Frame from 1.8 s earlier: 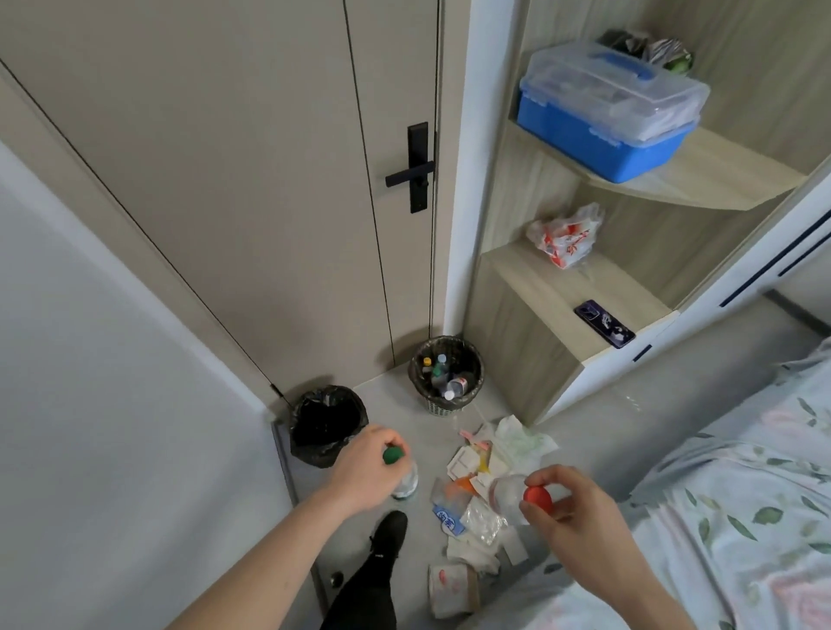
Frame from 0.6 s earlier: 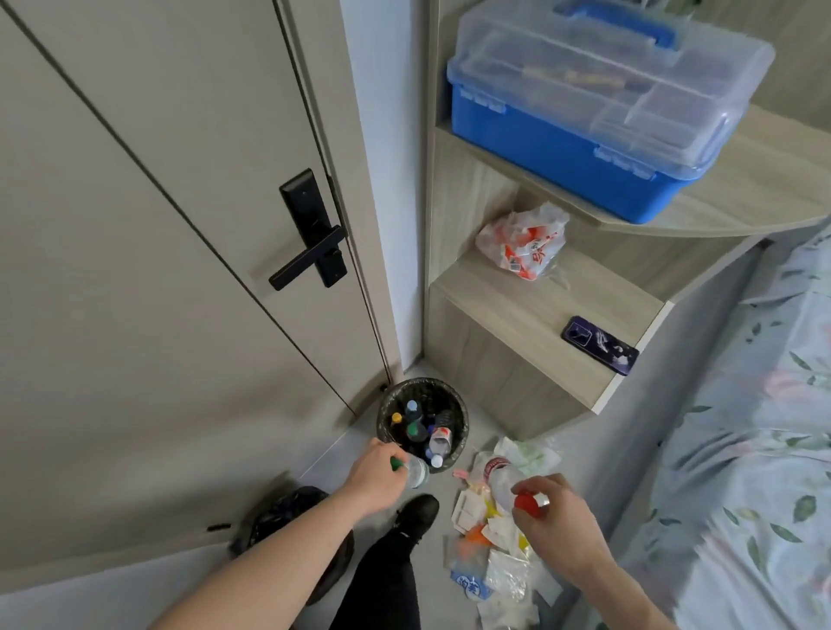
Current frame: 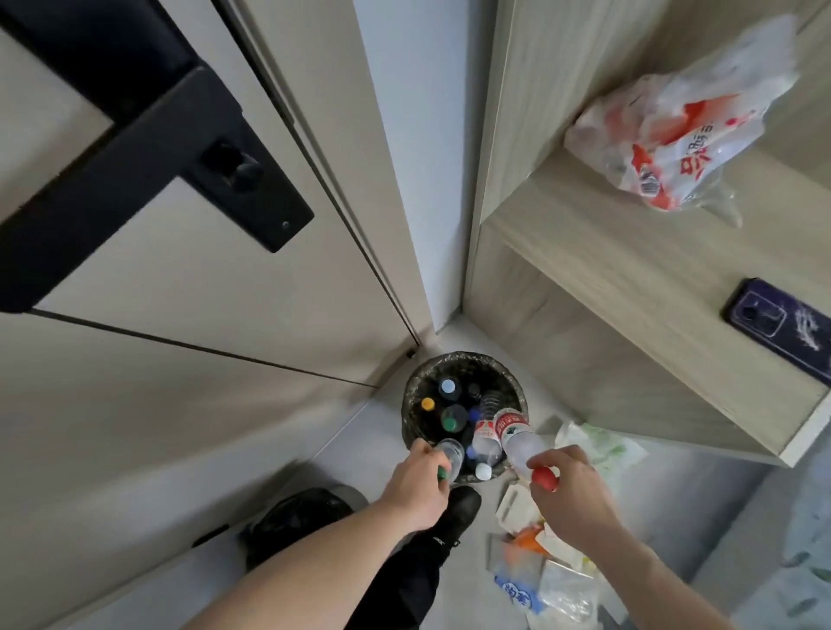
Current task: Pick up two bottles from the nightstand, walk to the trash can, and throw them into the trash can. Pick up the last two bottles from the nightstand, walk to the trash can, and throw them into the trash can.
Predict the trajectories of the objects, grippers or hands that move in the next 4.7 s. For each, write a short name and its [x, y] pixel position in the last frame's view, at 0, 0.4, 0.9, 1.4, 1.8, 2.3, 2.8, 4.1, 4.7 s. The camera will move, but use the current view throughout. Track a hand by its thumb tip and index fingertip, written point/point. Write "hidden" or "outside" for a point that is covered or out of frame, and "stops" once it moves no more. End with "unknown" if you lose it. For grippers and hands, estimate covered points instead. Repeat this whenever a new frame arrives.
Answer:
clear bottle with red cap and red label: [522, 444] [485, 421] [466, 415] [466, 415] [466, 415] [466, 415] hidden hidden hidden
left hand: [445, 477]/[446, 470] [442, 468]/[445, 459] [422, 487]/[438, 461] outside outside unknown
right hand: [541, 481]/[526, 468] [496, 452]/[487, 437] [504, 494]/[498, 466] outside unknown

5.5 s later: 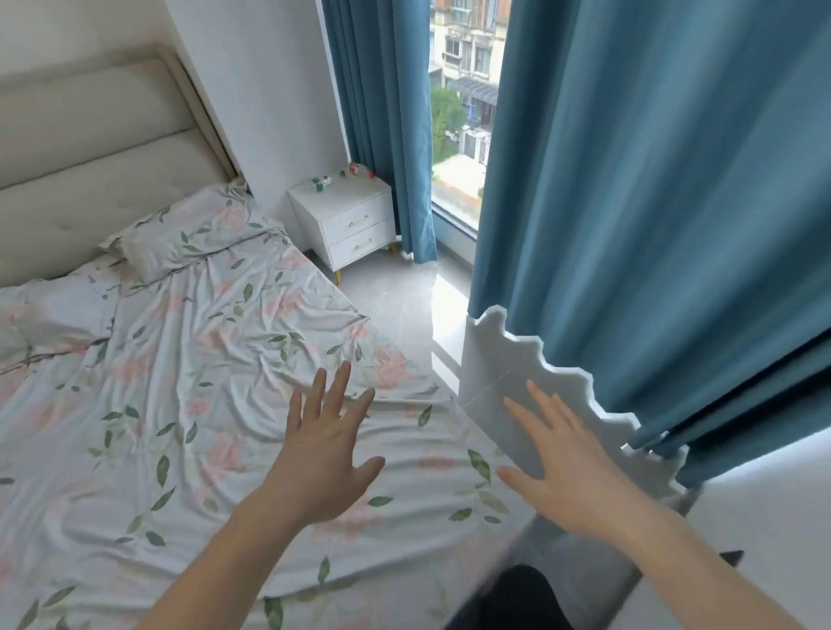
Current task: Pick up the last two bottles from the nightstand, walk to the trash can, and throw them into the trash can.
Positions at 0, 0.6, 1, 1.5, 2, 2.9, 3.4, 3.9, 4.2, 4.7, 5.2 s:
clear bottle with green cap and green label: [325, 182] [325, 182] [325, 182] [325, 182] [325, 182] [325, 182] [325, 182] [325, 182] [325, 182] [326, 178] [315, 162]
left hand: [386, 452]/[374, 382] [589, 299]/[562, 260] [584, 234]/[553, 198] [466, 181]/[438, 159] [399, 141]/[376, 125] [332, 114]/[315, 108] [318, 123]/[308, 122] [316, 145]/[312, 151] [320, 162]/[322, 167] [321, 176]/[326, 181] [315, 159]/[312, 160]
right hand: [499, 465]/[509, 394] [639, 302]/[623, 267] [627, 227]/[609, 193] [519, 169]/[502, 144] [438, 134]/[425, 116] [371, 104]/[363, 96] [356, 109]/[355, 109] [364, 128]/[363, 131] [361, 149]/[363, 155] [367, 176]/[366, 181] [354, 168]/[355, 168]

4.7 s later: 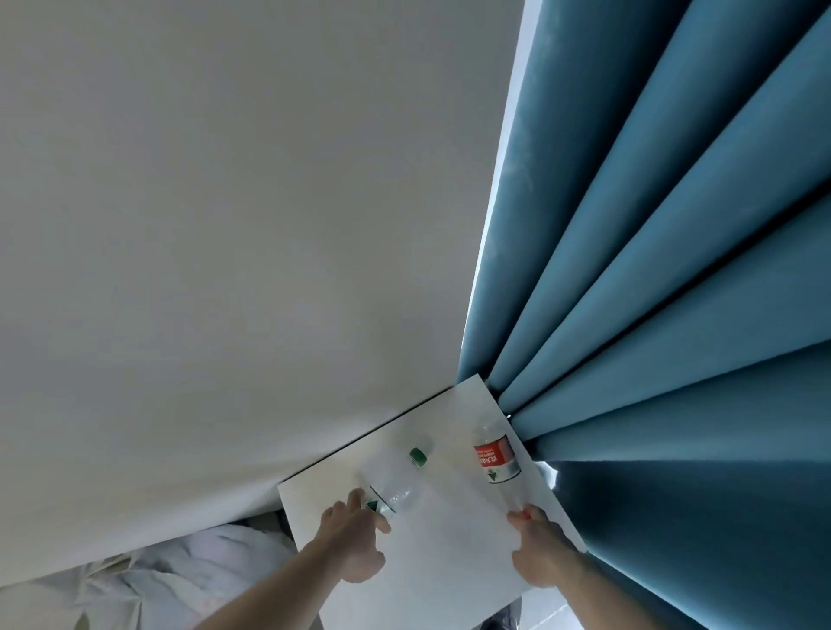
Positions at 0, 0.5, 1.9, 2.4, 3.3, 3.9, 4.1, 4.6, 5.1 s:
clear bottle with green cap and green label: [390, 490] [355, 579] hidden hidden hidden hidden hidden hidden hidden
clear bottle with red cap and red label: [500, 466] [504, 506] hidden hidden hidden hidden hidden hidden hidden
left hand: [374, 553]/[387, 524] [355, 622]/[342, 602] unknown
right hand: [525, 547]/[510, 507] [500, 593]/[499, 569] unknown

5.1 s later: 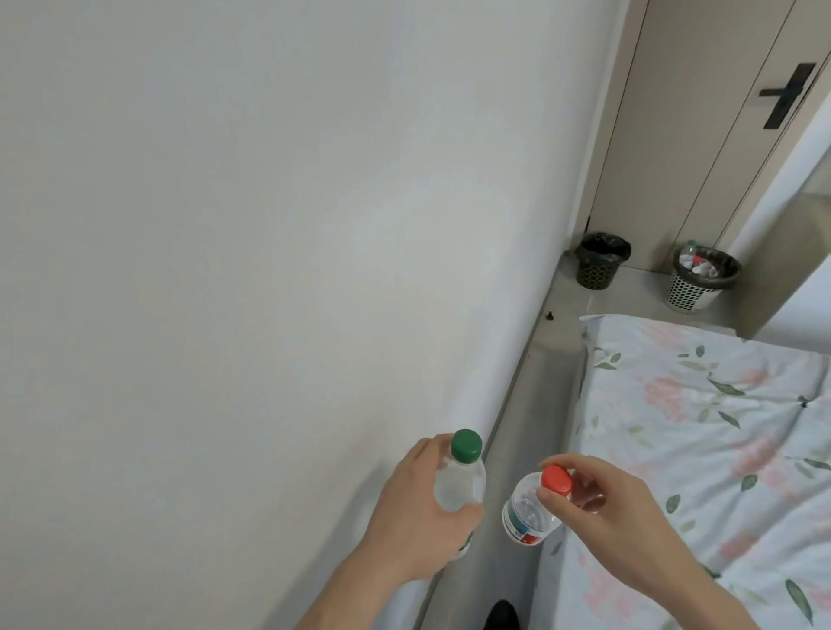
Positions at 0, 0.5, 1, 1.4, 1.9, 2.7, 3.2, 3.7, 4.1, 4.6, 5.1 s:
clear bottle with green cap and green label: [460, 488] [540, 355] [591, 276] [630, 238] [621, 227] [648, 192] [648, 180] [678, 168] [705, 174] [718, 215] [697, 239]
clear bottle with red cap and red label: [534, 507] [613, 388] [655, 325] [682, 275] [677, 250] [698, 207] [694, 190] [722, 176] [756, 181] [752, 231] [724, 254]
left hand: [477, 501]/[472, 451] [553, 343]/[564, 319] [603, 254]/[613, 245] [638, 214]/[650, 204] [633, 201]/[642, 191] [668, 159]/[664, 155] [665, 152]/[666, 147] [694, 138]/[696, 138] [716, 145]/[718, 146] [726, 195]/[729, 189] [699, 230]/[703, 223]
right hand: [544, 499]/[542, 483] [632, 352]/[632, 336] [665, 276]/[668, 264] [696, 229]/[701, 215] [693, 203]/[697, 193] [701, 164]/[708, 155] [700, 155]/[707, 147] [724, 142]/[732, 135] [760, 145]/[763, 145] [756, 211]/[759, 205] [724, 249]/[726, 243]

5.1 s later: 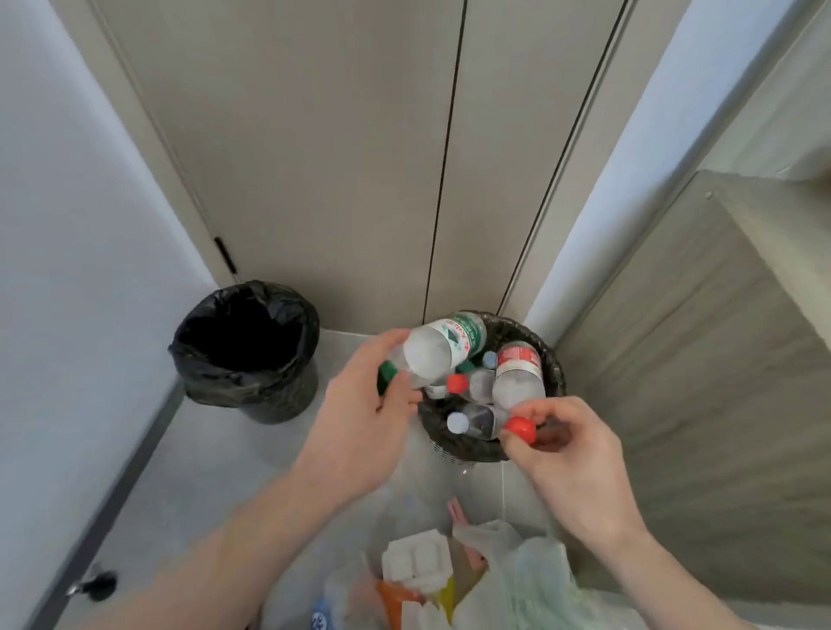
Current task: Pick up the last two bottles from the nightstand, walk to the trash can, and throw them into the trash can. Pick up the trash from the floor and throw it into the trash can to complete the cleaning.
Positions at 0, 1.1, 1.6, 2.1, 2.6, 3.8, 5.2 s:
clear bottle with green cap and green label: [436, 348] [471, 344] [482, 351] stops
clear bottle with red cap and red label: [518, 383] [519, 412] stops
dark trash can with black liner: [248, 351] [248, 351] [248, 351] [248, 351] [250, 357] [267, 491] [267, 491]
left hand: [406, 373]/[417, 338] [461, 368]/[467, 338] [429, 382]/[445, 355] [244, 433]/[253, 406] [249, 426]/[251, 413] outside outside
right hand: [507, 442]/[513, 425] [521, 438]/[528, 427] [500, 457]/[501, 429] [384, 486]/[384, 452] [391, 512]/[389, 470] outside outside

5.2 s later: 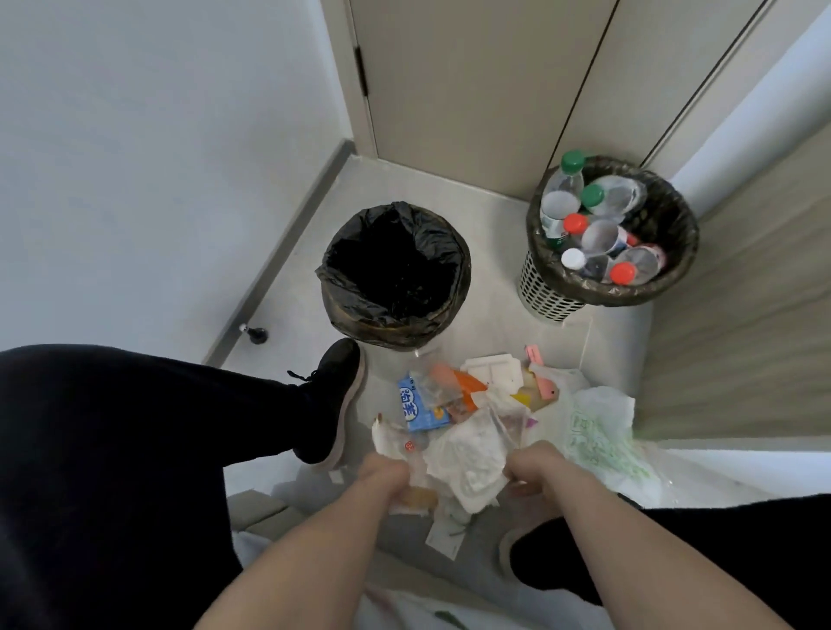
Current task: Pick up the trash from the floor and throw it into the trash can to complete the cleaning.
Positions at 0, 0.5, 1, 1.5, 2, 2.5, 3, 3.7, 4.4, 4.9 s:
white and brown paper food bag: [403, 461] [423, 366] [385, 248] [366, 250] [385, 282] [385, 282] hidden hidden hidden hidden
white plastic tray with clear wrapper: [470, 459] [537, 413] [553, 293] [522, 248] [450, 223] [418, 286] stops
white plastic bag with green print: [597, 439] [597, 439] [597, 439] [597, 439] [597, 439] [597, 439] [597, 439] [597, 439] [574, 415] [562, 417]
bunch of colorful wrappers and tissue: [483, 391] [483, 391] [483, 391] [483, 391] [483, 391] [483, 391] [483, 391] [483, 391] [482, 426] [487, 423]
left hand: [404, 470]/[390, 474] [420, 360]/[392, 353] [390, 246]/[365, 237] [367, 224]/[349, 236] [347, 214]/[344, 226] [346, 223]/[343, 233] [457, 316]/[452, 305] [487, 437]/[473, 384] [486, 440]/[481, 377] [461, 405]/[475, 389]
right hand: [514, 479]/[511, 475] [597, 423]/[598, 418] [610, 327]/[614, 316] [565, 269]/[573, 264] [477, 234]/[488, 230] [427, 252]/[444, 256] [552, 356]/[562, 350] [552, 442]/[596, 417] [550, 438]/[587, 415] [583, 437]/[584, 423]

